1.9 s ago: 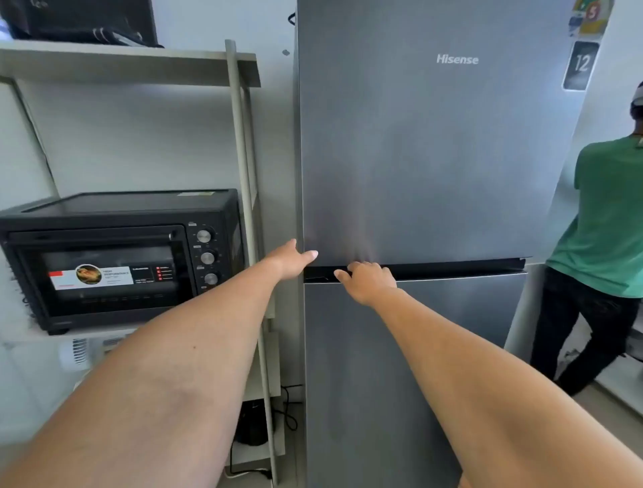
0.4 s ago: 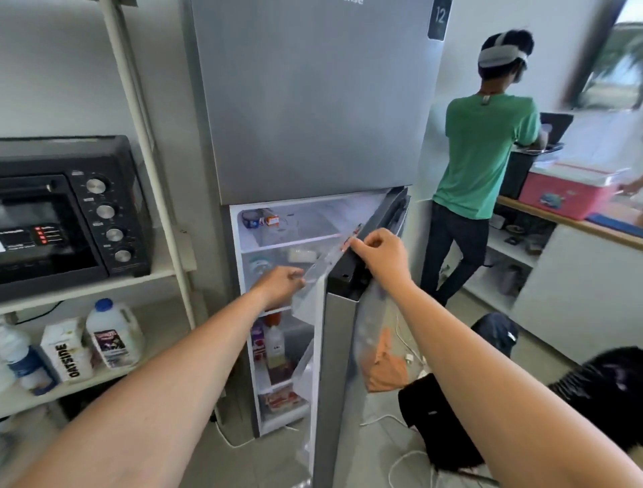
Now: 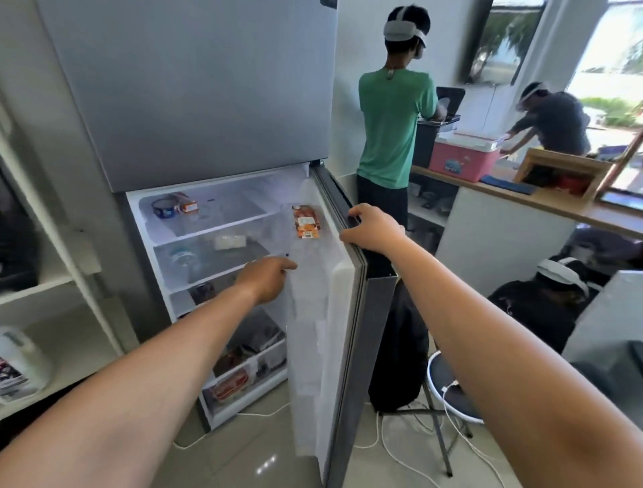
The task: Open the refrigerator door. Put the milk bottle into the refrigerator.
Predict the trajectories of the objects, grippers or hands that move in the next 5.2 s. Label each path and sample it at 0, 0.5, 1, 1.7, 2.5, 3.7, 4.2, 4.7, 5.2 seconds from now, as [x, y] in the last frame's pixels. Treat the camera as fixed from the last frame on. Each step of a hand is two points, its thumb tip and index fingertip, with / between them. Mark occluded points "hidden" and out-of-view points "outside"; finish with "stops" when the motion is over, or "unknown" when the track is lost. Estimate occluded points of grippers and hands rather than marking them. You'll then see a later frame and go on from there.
gray lower refrigerator door: [330, 322] [361, 308] [371, 297] [375, 280] stops
white milk jug with blue cap: [18, 367] [18, 367] [18, 367] [18, 367] [18, 367] [18, 367] [7, 358] [8, 364] [3, 374]
left hand: [279, 270]/[296, 266] [337, 274]/[362, 253] [380, 270]/[394, 247] [370, 254]/[373, 244] [35, 321]/[47, 312] outside outside outside/[5, 392] outside/[5, 408]
right hand: [341, 235]/[347, 216] [437, 224]/[423, 204] [462, 209]/[451, 194] [432, 203]/[424, 196] [145, 287]/[137, 287] outside/[11, 322] outside outside/[11, 336] outside/[16, 339]

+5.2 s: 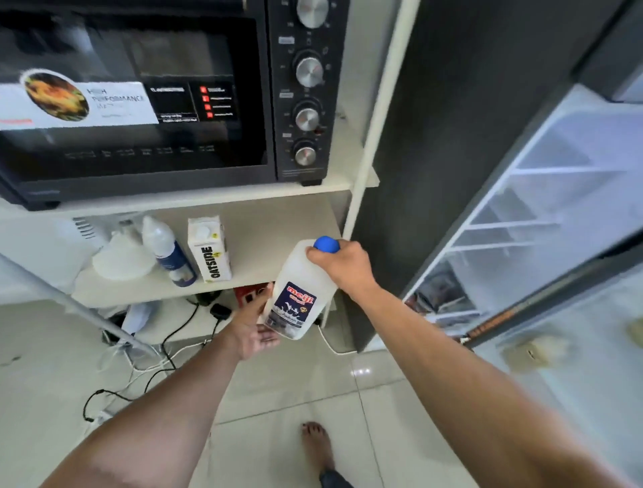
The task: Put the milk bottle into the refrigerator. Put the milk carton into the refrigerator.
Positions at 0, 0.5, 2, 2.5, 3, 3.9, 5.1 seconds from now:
white milk jug with blue cap: [301, 289] [456, 352] [593, 383] [568, 384] [574, 380] stops
left hand: [274, 284]/[276, 304] [430, 332]/[427, 352] [571, 383]/[576, 384] [565, 384]/[573, 385] [576, 372]/[575, 377] [366, 317]/[370, 324] [196, 260]/[198, 275]
right hand: [307, 248]/[319, 257] [502, 323]/[511, 336] [626, 371]/outside unknown

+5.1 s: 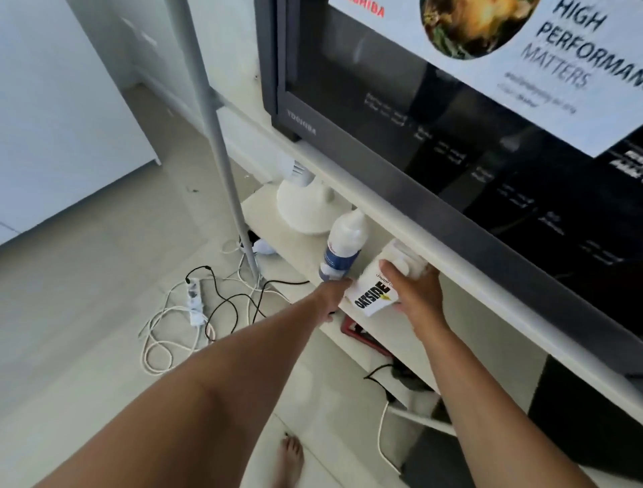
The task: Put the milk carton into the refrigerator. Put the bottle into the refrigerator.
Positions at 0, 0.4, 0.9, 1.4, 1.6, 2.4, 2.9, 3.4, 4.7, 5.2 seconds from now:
white Oatside milk carton: [384, 281] [402, 298] [445, 450] hidden hidden hidden outside outside hidden hidden
left hand: [356, 280]/[341, 288] [376, 285]/[359, 296] [390, 361]/[370, 368] outside outside outside outside outside outside [272, 410]/[286, 406]
right hand: [383, 263]/[390, 272] [413, 283]/[422, 286] [454, 378]/[483, 376] outside unknown

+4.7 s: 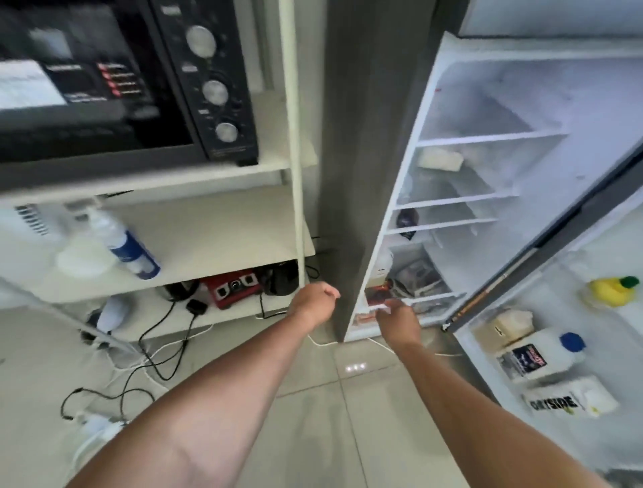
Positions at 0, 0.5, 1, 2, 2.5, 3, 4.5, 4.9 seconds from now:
slim white bottle with blue label: [124, 244] [124, 244] [124, 244] [134, 261] [210, 284] [380, 321] [590, 426] [586, 428]
left hand: [329, 293]/[342, 297] [101, 322]/[119, 320] [95, 303]/[107, 306] [110, 267]/[122, 271] [182, 293]/[193, 296] [367, 319]/[367, 328] [589, 419]/[595, 416] [582, 419]/[586, 419]
right hand: [379, 312]/[380, 307] [156, 283]/[160, 280] [83, 230]/[107, 216] [93, 239]/[105, 227] [179, 266]/[196, 250] [389, 305]/[404, 293] [623, 422]/[624, 431] [620, 424]/[616, 432]

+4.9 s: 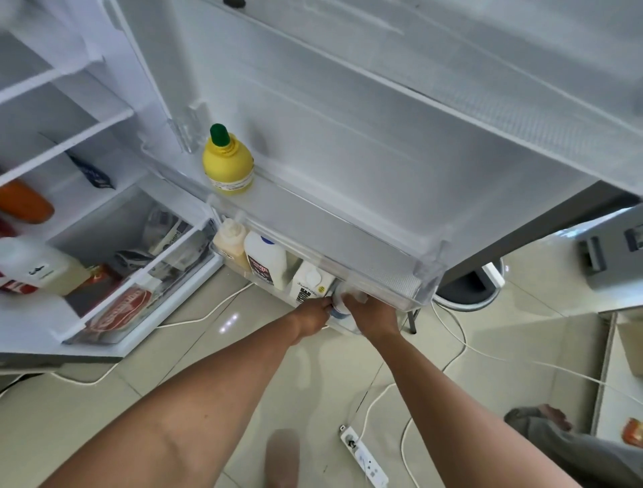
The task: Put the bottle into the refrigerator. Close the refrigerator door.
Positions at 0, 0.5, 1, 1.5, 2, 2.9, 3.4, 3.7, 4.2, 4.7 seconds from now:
gray lower refrigerator door: [357, 161] [357, 161] [357, 161] [357, 161] [376, 142] [239, 313] outside outside outside outside
left hand: [324, 312]/[335, 303] [318, 304]/[320, 293] [240, 332]/[265, 324] unknown
right hand: [350, 297]/[354, 303] [353, 313]/[371, 301] [360, 344]/[360, 319] unknown

